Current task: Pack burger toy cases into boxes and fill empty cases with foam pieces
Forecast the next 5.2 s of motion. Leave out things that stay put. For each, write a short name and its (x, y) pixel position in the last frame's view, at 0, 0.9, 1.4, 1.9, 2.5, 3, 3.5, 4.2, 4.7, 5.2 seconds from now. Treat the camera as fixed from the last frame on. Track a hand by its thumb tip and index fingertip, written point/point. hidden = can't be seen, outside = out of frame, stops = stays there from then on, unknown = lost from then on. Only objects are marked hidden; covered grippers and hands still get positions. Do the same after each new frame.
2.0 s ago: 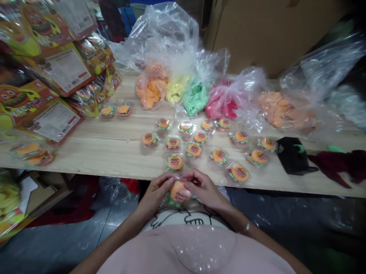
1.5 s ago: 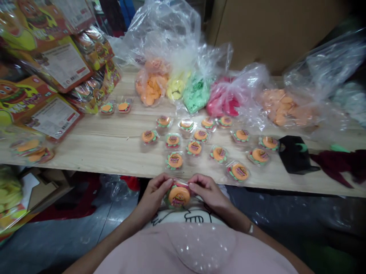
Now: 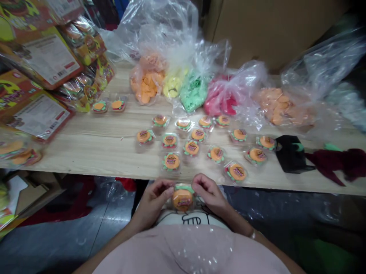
toy burger in clear case: (182, 199) hidden hidden (212, 193) (212, 196) (209, 196) (172, 158) (175, 112) stops
toy burger in clear case: (118, 105) (118, 105) (118, 105) (118, 105) (118, 105) (118, 105) (118, 105) (120, 114) (117, 141) (183, 158)
toy burger in clear case: (100, 107) (100, 107) (100, 107) (100, 107) (100, 107) (100, 107) (100, 107) (100, 107) (87, 142) (98, 145)
right hand: (192, 183)/(194, 188) (232, 175)/(225, 177) (307, 156)/(310, 161) (314, 165)/(312, 173) (235, 191)/(240, 196) (230, 188)/(229, 196) (175, 140)/(178, 147) (175, 100)/(174, 97) (141, 141)/(138, 137) (192, 148)/(184, 149)

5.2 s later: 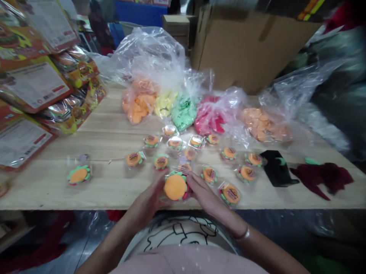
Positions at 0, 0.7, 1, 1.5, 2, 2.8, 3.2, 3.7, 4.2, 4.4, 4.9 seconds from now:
toy burger in clear case: (176, 186) (194, 202) (189, 199) (190, 228) (192, 232) (190, 228) (194, 232) (199, 222) (203, 233) (206, 233) (207, 236)
left hand: (165, 178)/(170, 170) (187, 194)/(187, 185) (181, 189)/(183, 183) (183, 212)/(184, 214) (185, 215)/(182, 223) (187, 215)/(187, 210) (190, 215)/(190, 216) (190, 217)/(193, 214) (196, 223)/(199, 222) (198, 223)/(197, 224) (201, 225)/(200, 227)
right hand: (185, 175)/(177, 175) (203, 182)/(199, 172) (202, 214)/(193, 198) (199, 213)/(196, 211) (201, 213)/(200, 217) (197, 211)/(195, 214) (189, 210)/(192, 215) (206, 207)/(203, 208) (209, 215)/(209, 221) (211, 218)/(210, 222) (203, 220)/(206, 224)

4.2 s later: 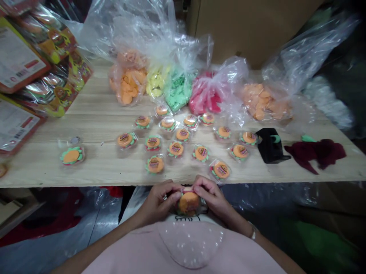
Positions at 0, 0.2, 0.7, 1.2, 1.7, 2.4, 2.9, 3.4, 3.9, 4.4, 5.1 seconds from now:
toy burger in clear case: (188, 202) (190, 203) (191, 206) (194, 206) (208, 197) (195, 183) (200, 177) (192, 181) (189, 181) (160, 157) (131, 161)
toy burger in clear case: (71, 156) (71, 156) (71, 156) (71, 156) (71, 156) (71, 156) (71, 156) (71, 156) (71, 156) (60, 158) (83, 162)
left hand: (181, 195)/(186, 193) (184, 194)/(184, 196) (187, 196)/(187, 198) (193, 194)/(188, 198) (226, 188)/(223, 186) (222, 166)/(215, 172) (227, 162)/(221, 165) (216, 168)/(212, 174) (205, 165)/(202, 171) (70, 146)/(62, 148) (65, 159)/(65, 162)
right hand: (195, 187)/(196, 193) (196, 190)/(196, 194) (189, 192)/(192, 195) (193, 189)/(195, 194) (225, 181)/(221, 186) (294, 153)/(290, 159) (283, 156)/(285, 163) (218, 180)/(223, 184) (207, 175)/(208, 182) (158, 146)/(167, 153) (112, 159)/(113, 160)

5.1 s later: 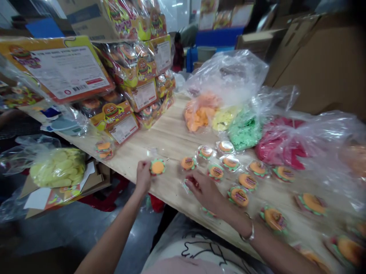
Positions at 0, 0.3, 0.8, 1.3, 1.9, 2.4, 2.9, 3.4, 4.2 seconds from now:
toy burger in clear case: (157, 167) (190, 191) (221, 213) (235, 225) (247, 262) (251, 273) (262, 239) (268, 262) outside
left hand: (151, 162)/(149, 164) (183, 176)/(186, 178) (198, 180)/(218, 188) (222, 205)/(222, 199) (234, 240)/(233, 230) (237, 239)/(233, 243) (240, 212)/(231, 219) (255, 226)/(241, 231) (278, 273)/(270, 271)
right hand: (188, 181)/(187, 181) (196, 178)/(196, 182) (225, 187)/(220, 172) (233, 234)/(229, 232) (252, 261)/(250, 250) (255, 247)/(253, 255) (273, 236)/(259, 231) (272, 249)/(265, 244) outside

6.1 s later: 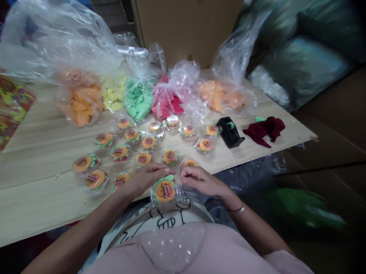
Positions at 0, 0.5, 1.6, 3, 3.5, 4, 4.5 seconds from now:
toy burger in clear case: (165, 190) (158, 190) (143, 210) (161, 208) stops
left hand: (173, 171)/(175, 174) (162, 171)/(165, 176) (136, 192)/(140, 197) (156, 195)/(161, 198) (163, 194)/(163, 193) (162, 193)/(163, 191) (159, 196)/(159, 195)
right hand: (181, 182)/(185, 186) (174, 176)/(176, 183) (152, 192)/(157, 195) (166, 193)/(169, 196) (164, 191)/(165, 194) (162, 190)/(164, 189) (160, 192)/(164, 191)

